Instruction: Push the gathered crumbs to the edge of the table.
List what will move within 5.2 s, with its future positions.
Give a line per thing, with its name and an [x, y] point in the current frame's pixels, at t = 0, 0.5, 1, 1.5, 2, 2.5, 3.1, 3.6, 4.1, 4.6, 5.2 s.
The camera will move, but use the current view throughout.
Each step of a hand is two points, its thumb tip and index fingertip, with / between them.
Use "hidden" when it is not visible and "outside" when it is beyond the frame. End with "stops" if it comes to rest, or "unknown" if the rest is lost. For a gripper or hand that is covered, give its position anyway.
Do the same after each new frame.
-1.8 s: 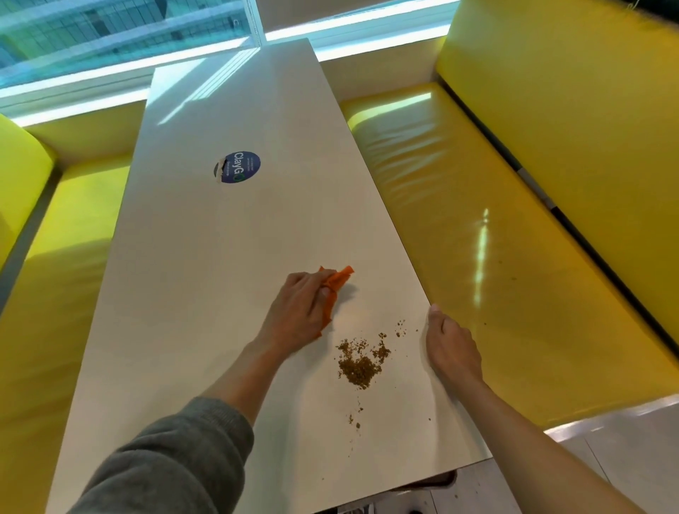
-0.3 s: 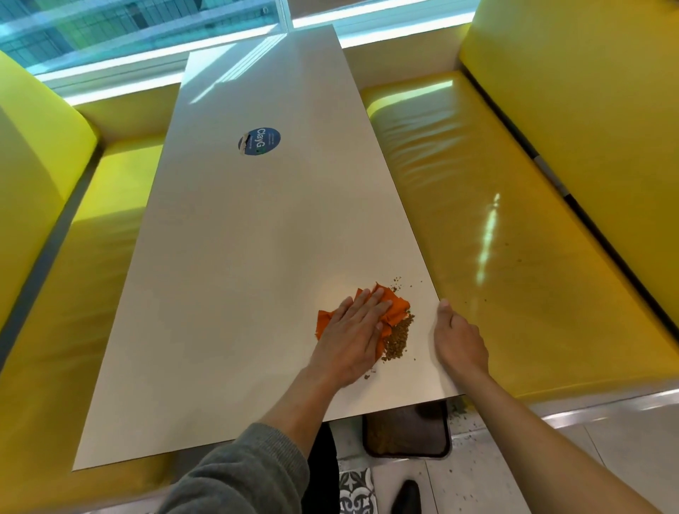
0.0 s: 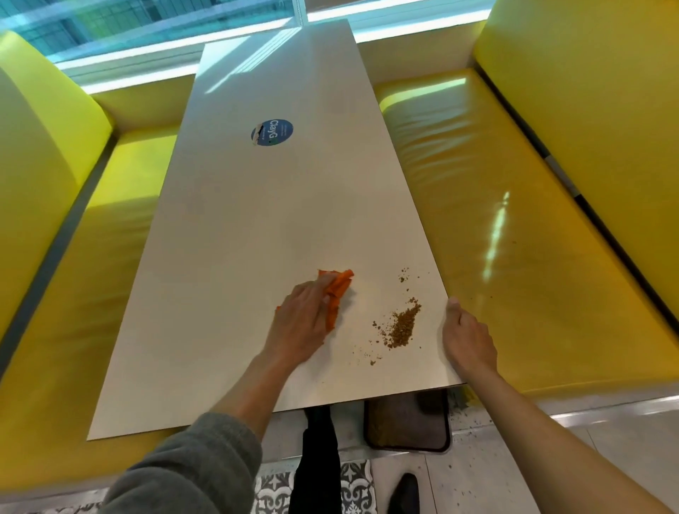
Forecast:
orange cloth: [329, 297] [282, 345] [341, 334] [380, 317] [286, 308] [348, 312] [364, 304] [248, 302] [202, 311] [245, 290] [304, 275]
left hand: [330, 294]/[335, 275] [299, 337]/[292, 310] [360, 327]/[348, 296] [388, 307]/[393, 290] [293, 298]/[292, 281] [368, 306]/[359, 279] [381, 292]/[383, 272] [251, 290]/[247, 270] [203, 295]/[191, 282] [257, 277]/[244, 260] [319, 265]/[309, 246]
right hand: [456, 297]/[450, 317] [459, 305]/[454, 325] [461, 306]/[454, 323] [460, 305]/[453, 326] [460, 305]/[452, 325] [460, 305]/[452, 328] [459, 306]/[452, 337] [446, 294]/[447, 311] [371, 264]/[376, 240] [352, 257]/[354, 234] [412, 244]/[426, 229]

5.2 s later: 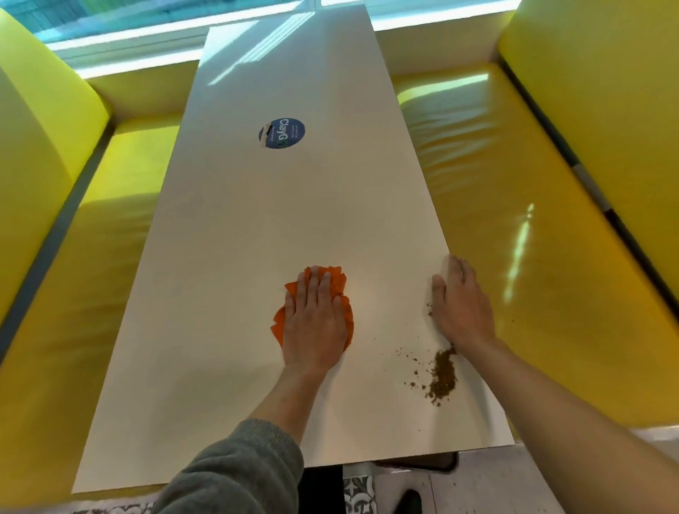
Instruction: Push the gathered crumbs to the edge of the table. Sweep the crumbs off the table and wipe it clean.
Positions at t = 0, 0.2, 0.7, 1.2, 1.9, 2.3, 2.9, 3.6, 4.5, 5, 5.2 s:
orange cloth: [316, 305] [315, 308] [376, 305] [421, 320] [356, 340] [402, 361] [378, 320] [428, 330] [376, 354] [405, 372] [392, 373]
pile of brown crumbs: [441, 376] [441, 376] [441, 376] [446, 379] [439, 373] [446, 372] [458, 378] [478, 386] [517, 451] stops
left hand: [333, 295]/[322, 271] [333, 295]/[322, 271] [398, 297]/[391, 270] [450, 321]/[452, 294] [380, 335]/[374, 305] [431, 359]/[416, 326] [394, 309]/[385, 285] [458, 333]/[458, 303] [402, 349]/[391, 316] [400, 343]/[393, 316] [337, 346]/[339, 322]
right hand: [439, 275]/[454, 257] [459, 278]/[451, 306] [479, 298]/[471, 306] [503, 333]/[486, 341] [503, 358]/[475, 383] [503, 364]/[478, 379] [507, 368]/[479, 405] [502, 370]/[483, 399] [510, 371]/[484, 386] [501, 364]/[487, 368] [488, 345]/[483, 336]

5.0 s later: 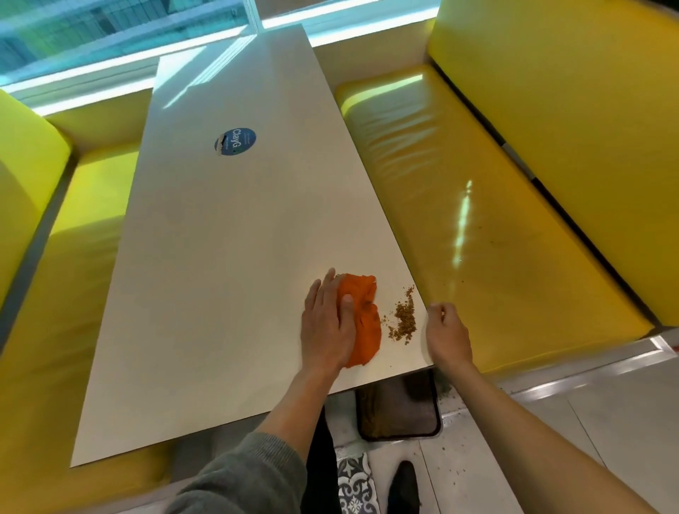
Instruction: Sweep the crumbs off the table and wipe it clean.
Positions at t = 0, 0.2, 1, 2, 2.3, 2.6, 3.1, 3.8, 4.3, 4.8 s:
orange cloth: [356, 320] [346, 322] [345, 313] [391, 301] [347, 300] [355, 327] [370, 322] [403, 299] [356, 332] [402, 319]
left hand: [346, 293]/[340, 274] [296, 306]/[296, 287] [269, 327]/[268, 310] stops
right hand: [435, 302]/[427, 310] [418, 286]/[417, 280] [326, 314]/[337, 285] [387, 292]/[389, 273] [342, 296]/[344, 274] [338, 335]/[341, 305] [358, 324]/[360, 298] [409, 289]/[407, 274] [346, 338]/[351, 308] [399, 321]/[404, 292]

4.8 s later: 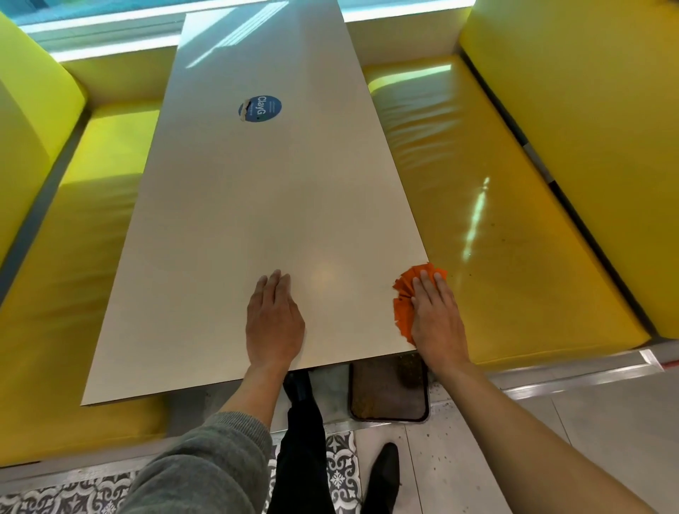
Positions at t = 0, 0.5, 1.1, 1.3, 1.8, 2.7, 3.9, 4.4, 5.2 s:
orange cloth: [416, 300] [407, 273] [357, 273] [381, 261] [403, 256] [395, 316] [336, 273] [221, 272] [243, 305]
left hand: [285, 298]/[283, 278] [281, 299]/[284, 282] [281, 298]/[283, 283] [280, 296]/[283, 282] [281, 299]/[285, 282] [286, 305]/[284, 279] [223, 300]/[222, 284] [144, 304]/[145, 290] [164, 297]/[163, 280]
right hand: [413, 301]/[420, 273] [410, 273]/[413, 246] [348, 276]/[351, 251] [373, 260]/[379, 237] [409, 251]/[409, 232] [385, 324]/[393, 294] [331, 271]/[332, 251] [219, 269]/[223, 254] [233, 312]/[238, 287]

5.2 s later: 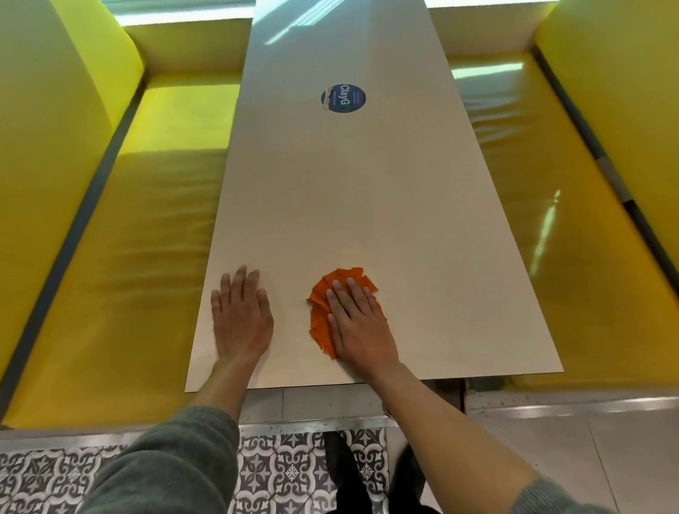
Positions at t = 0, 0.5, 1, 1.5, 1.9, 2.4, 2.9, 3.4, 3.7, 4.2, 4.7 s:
orange cloth: [341, 308] [435, 300] [517, 291] [455, 249] [350, 238] [334, 238] [426, 218] [494, 247] [516, 272] [450, 319] [532, 312]
left hand: [258, 291]/[252, 272] [291, 292]/[286, 273] [309, 294]/[306, 273] [304, 289]/[305, 276] [289, 277]/[288, 261] [277, 266]/[273, 247] [289, 262]/[274, 247] [317, 272]/[300, 253] [328, 282]/[314, 262] [357, 289]/[342, 268] [370, 294]/[354, 272]
right hand: [332, 315]/[334, 288] [430, 305]/[431, 281] [523, 290]/[529, 276] [461, 254]/[462, 231] [349, 246]/[348, 221] [329, 242]/[326, 223] [422, 217]/[422, 200] [498, 250]/[500, 234] [527, 275]/[529, 252] [436, 340]/[446, 301] [527, 324]/[538, 290]

